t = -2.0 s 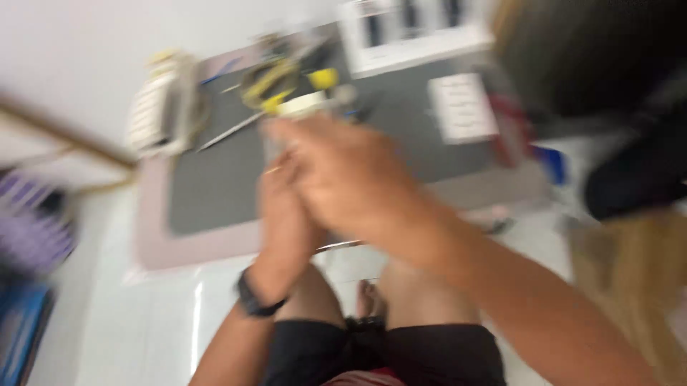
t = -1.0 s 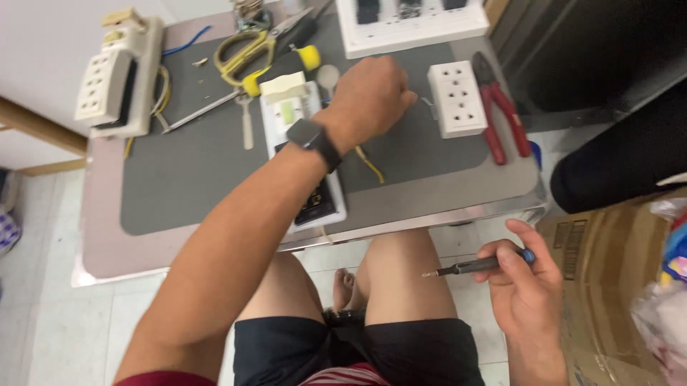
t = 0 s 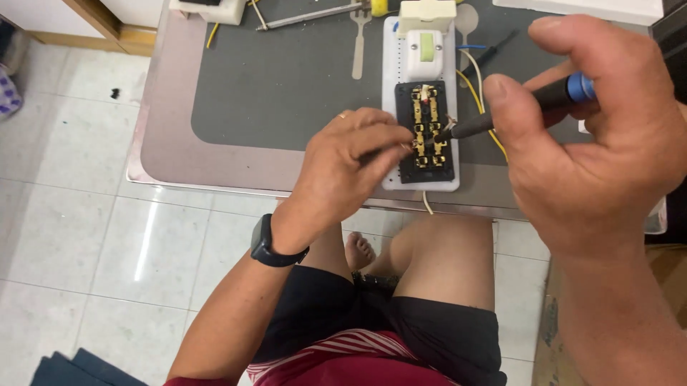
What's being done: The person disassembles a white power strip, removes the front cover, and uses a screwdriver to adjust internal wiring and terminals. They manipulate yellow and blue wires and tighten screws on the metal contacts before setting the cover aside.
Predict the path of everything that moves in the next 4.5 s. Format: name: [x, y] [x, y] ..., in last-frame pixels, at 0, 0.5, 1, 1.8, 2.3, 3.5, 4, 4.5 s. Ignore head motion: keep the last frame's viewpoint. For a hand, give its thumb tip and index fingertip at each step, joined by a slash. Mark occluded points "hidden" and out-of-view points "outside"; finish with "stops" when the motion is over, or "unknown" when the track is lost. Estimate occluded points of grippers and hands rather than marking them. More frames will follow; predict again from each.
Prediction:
precision screwdriver with blue cap: [513, 110] [481, 105] [471, 98] [454, 58] [451, 69] hidden hidden hidden
white power strip with exposed black socket base: [422, 113] [421, 112] [422, 112] [422, 112] [419, 119] [417, 108] [422, 103] [443, 86]
left hand: [405, 150]/[412, 136] [389, 142]/[398, 138] [389, 142]/[397, 138] [387, 139]/[397, 137] [379, 133]/[403, 128] [423, 142]/[416, 146] [435, 143]/[436, 129] [454, 112]/[440, 119]
right hand: [499, 70]/[546, 32] [471, 65]/[495, 31] [455, 61]/[466, 30] [442, 54]/[412, 29] [435, 63]/[410, 31] [469, 87]/[442, 51] [506, 89]/[453, 70] [449, 89]/[439, 75]

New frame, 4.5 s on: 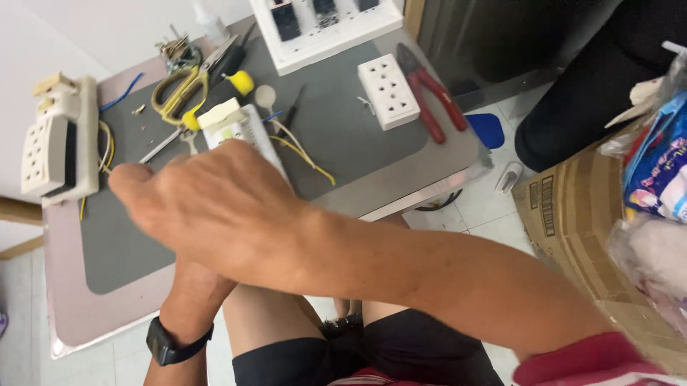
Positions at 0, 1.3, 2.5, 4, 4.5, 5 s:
precision screwdriver with blue cap: hidden [375, 147] [391, 155] [392, 151] [381, 150] [381, 150]
white power strip with exposed black socket base: [247, 161] [254, 184] [254, 184] [254, 184] [254, 183] [250, 178]
left hand: [247, 181]/[246, 189] [166, 129]/[190, 144] [75, 316]/[102, 295] [223, 339]/[212, 371] [290, 252]/[206, 178] [281, 242]/[203, 169]
right hand: [187, 188]/[158, 191] [386, 130]/[387, 106] [411, 133]/[406, 120] [409, 126]/[405, 113] [399, 127]/[395, 110] [401, 127]/[395, 108]

